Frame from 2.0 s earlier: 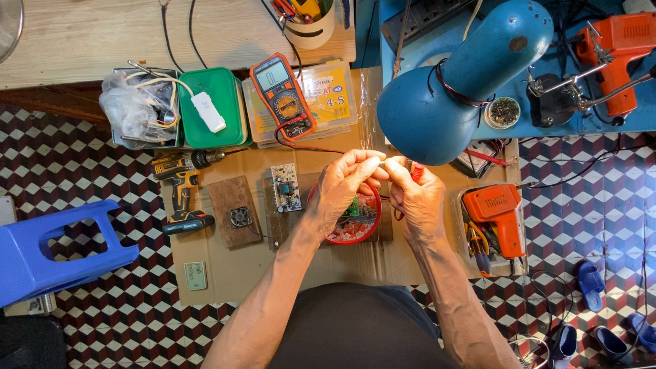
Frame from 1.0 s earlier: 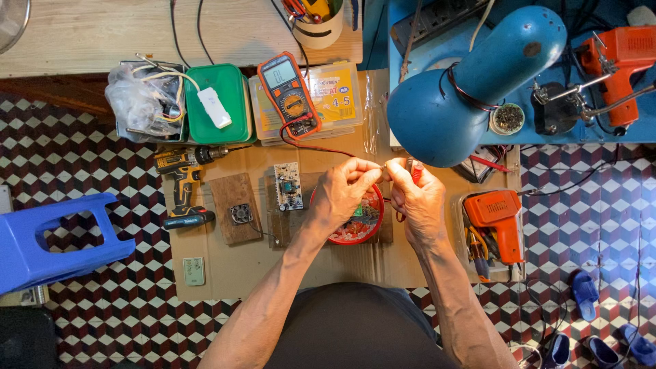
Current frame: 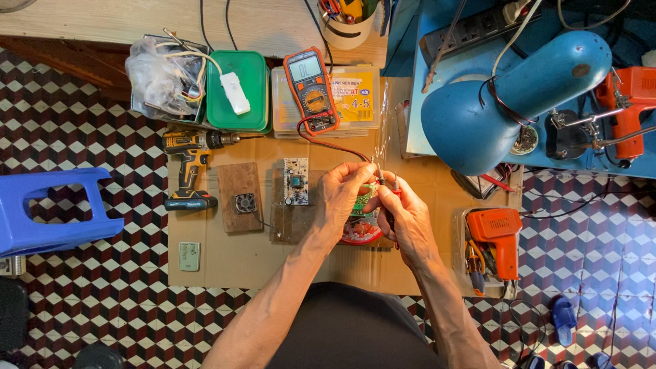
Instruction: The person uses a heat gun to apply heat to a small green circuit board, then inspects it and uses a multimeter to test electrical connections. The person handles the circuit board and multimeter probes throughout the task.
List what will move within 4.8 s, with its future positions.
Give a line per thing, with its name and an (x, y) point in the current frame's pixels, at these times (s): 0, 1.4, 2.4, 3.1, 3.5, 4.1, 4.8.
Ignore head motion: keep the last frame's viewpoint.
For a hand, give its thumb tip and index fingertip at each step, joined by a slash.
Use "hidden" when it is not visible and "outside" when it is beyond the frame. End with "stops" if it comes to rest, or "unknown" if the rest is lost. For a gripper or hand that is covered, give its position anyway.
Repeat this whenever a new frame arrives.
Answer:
red multimeter probe: (397, 197) (406, 214) (390, 206) (388, 203) (388, 196) (390, 197) (391, 201)
black multimeter probe: (387, 208) (378, 215) (376, 228) (374, 226) (373, 217) (373, 216) (376, 221)
tiny electronic component: (374, 167) (380, 176) (376, 180) (375, 177) (371, 171) (371, 170) (376, 174)
left hand: (368, 168)/(371, 169) (375, 180)/(373, 177) (373, 183)/(375, 182) (370, 181)/(374, 180) (367, 175)/(370, 174) (366, 173)/(371, 173) (370, 178)/(375, 177)
right hand: (385, 189)/(374, 175) (402, 185)/(388, 175) (394, 193)/(380, 175) (392, 191)/(381, 175) (389, 184)/(380, 170) (390, 181)/(384, 168) (394, 187)/(384, 172)

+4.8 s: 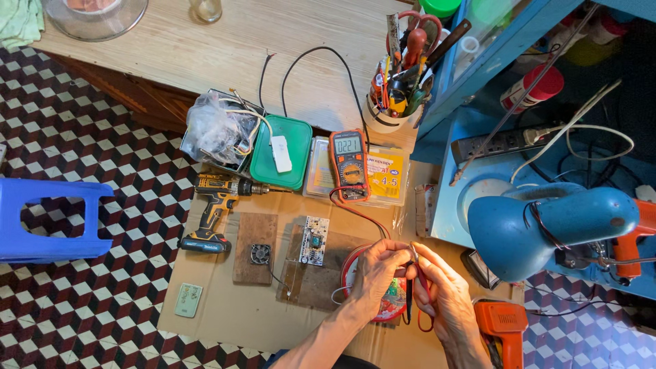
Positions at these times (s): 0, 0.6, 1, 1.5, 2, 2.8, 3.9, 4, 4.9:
small green circuit board: (393, 289) (393, 289) (393, 289) (393, 289) (393, 289) (393, 289) (381, 279) (379, 279) (468, 292)
red multimeter probe: (421, 276) (431, 287) (430, 290) (444, 303) (454, 300) hidden (452, 285) stops
black multimeter probe: (409, 295) (417, 313) (415, 318) (424, 318) (450, 311) (441, 324) hidden hidden hidden
tiny electronic component: (411, 248) (419, 262) (416, 267) (424, 273) (429, 288) hidden hidden hidden hidden
left hand: (406, 251)/(409, 250) (414, 267)/(417, 264) (412, 271)/(415, 268) (424, 279)/(421, 276) (424, 292)/(417, 289) (379, 305)/(376, 291) (347, 276)/(352, 252) (348, 276)/(352, 252) (420, 266)/(424, 249)
right hand: (427, 264)/(416, 246) (437, 280)/(424, 258) (436, 284)/(423, 263) (454, 293)/(439, 283) (444, 305)/(458, 292) (448, 226)/(444, 227) (381, 286)/(385, 248) (379, 282)/(384, 246) (429, 295)/(467, 273)

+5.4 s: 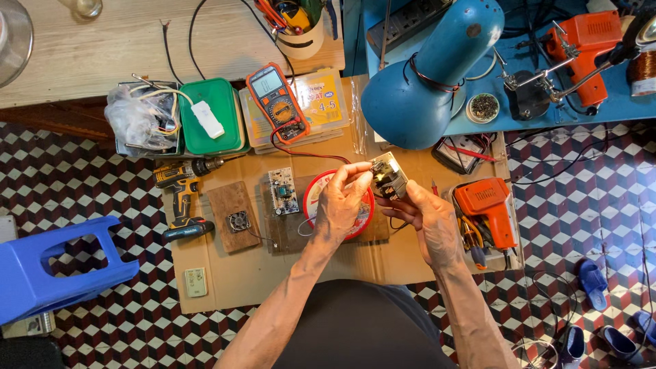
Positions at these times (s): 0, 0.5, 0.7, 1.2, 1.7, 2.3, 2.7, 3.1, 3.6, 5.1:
left hand: (367, 176)/(368, 166) (368, 179)/(359, 160) (369, 179)/(365, 159) (370, 173)/(373, 159) (380, 174)/(382, 163) (381, 174)/(384, 166) (376, 169)/(378, 162) (369, 168)/(372, 160) (372, 169)/(377, 161) (372, 183)/(378, 175)
right hand: (415, 186)/(392, 182) (414, 183)/(390, 180) (416, 183)/(393, 180) (419, 187)/(396, 182) (419, 185)/(396, 176) (418, 184)/(394, 174) (415, 183)/(392, 177) (417, 185)/(391, 182) (416, 185)/(391, 181) (423, 174)/(381, 188)

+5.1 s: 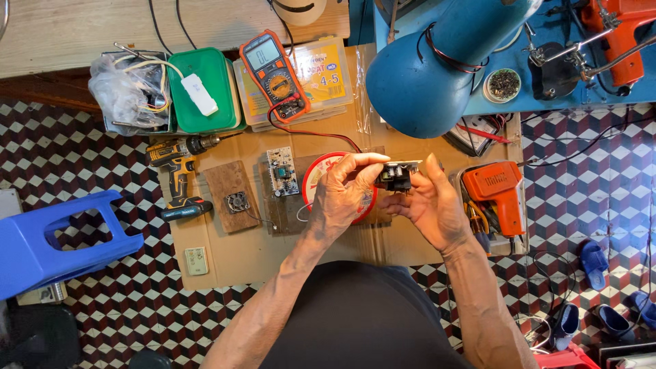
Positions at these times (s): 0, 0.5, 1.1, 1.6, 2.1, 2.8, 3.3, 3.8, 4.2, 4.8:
small green circuit board: (397, 175) (392, 174) (391, 168) (403, 153) (409, 153) (408, 152) (413, 150) (420, 146) (418, 148) (417, 150)
left hand: (376, 169)/(384, 160) (372, 160)/(380, 152) (370, 151)/(377, 142) (376, 156)/(378, 132) (374, 157)/(381, 148) (374, 156)/(381, 148) (380, 150)/(387, 139) (387, 144)/(393, 136) stops
right hand: (434, 159)/(387, 173) (419, 162)/(378, 179) (426, 162)/(386, 172) (415, 162)/(419, 134) (411, 165)/(438, 124) (410, 165)/(433, 127) (407, 161)/(442, 122) (409, 155)/(452, 115) (407, 156)/(448, 116) (408, 157)/(451, 120)

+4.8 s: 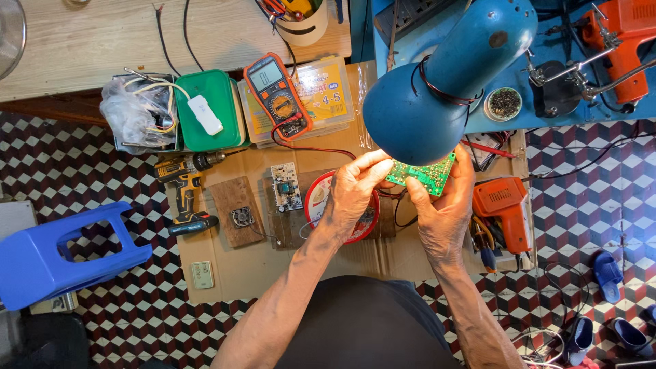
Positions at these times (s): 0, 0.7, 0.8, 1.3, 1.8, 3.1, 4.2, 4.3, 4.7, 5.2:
small green circuit board: (420, 172) (420, 172) (419, 172) (425, 172) (426, 174) (420, 174) (406, 176) stops
left hand: (388, 164)/(396, 154) (386, 166)/(396, 153) (386, 166)/(396, 153) (388, 174)/(393, 157) (389, 174)/(391, 158) (387, 172)/(393, 164) (415, 206)/(406, 194) (417, 208)/(406, 196) (419, 210)/(407, 199) (418, 206)/(405, 192)
right hand: (411, 180)/(455, 142) (410, 178)/(449, 141) (411, 178)/(449, 142) (414, 180)/(457, 146) (412, 183)/(460, 152) (410, 182)/(446, 146) (446, 168)/(393, 140) (443, 168)/(393, 140) (443, 168)/(394, 138) (448, 166)/(397, 143)

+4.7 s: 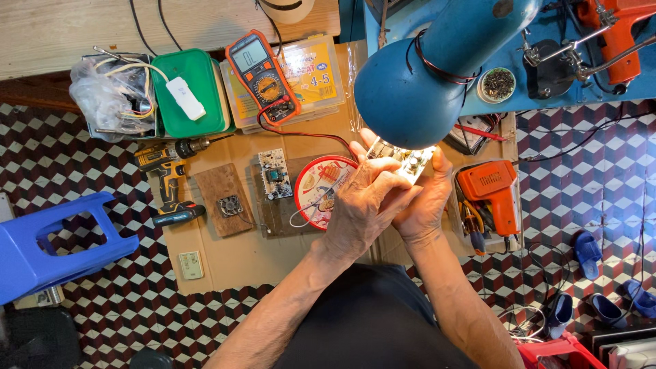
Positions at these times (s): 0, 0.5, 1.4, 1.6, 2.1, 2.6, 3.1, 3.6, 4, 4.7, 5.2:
small green circuit board: (401, 160) (403, 159) (402, 161) (401, 162) (398, 158) (401, 158) (392, 154) (381, 148) (387, 148) (387, 158) (381, 160)
left hand: (414, 192)/(402, 181) (413, 188)/(400, 174) (410, 197)/(400, 183) (411, 193)/(404, 177) (410, 190)/(406, 170) (415, 189)/(417, 169) (408, 185)/(410, 166) (364, 157)/(365, 137) (357, 151)/(367, 138) (353, 163)/(361, 153) (345, 161)/(357, 156)
right hand: (440, 148)/(387, 118) (444, 146)/(390, 124) (442, 160)/(391, 133) (438, 163)/(392, 131) (435, 164)/(399, 138) (440, 157)/(393, 124) (432, 150)/(381, 121) (386, 151)/(394, 130) (391, 149)/(402, 125) (390, 159)/(402, 128) (384, 162)/(394, 132)

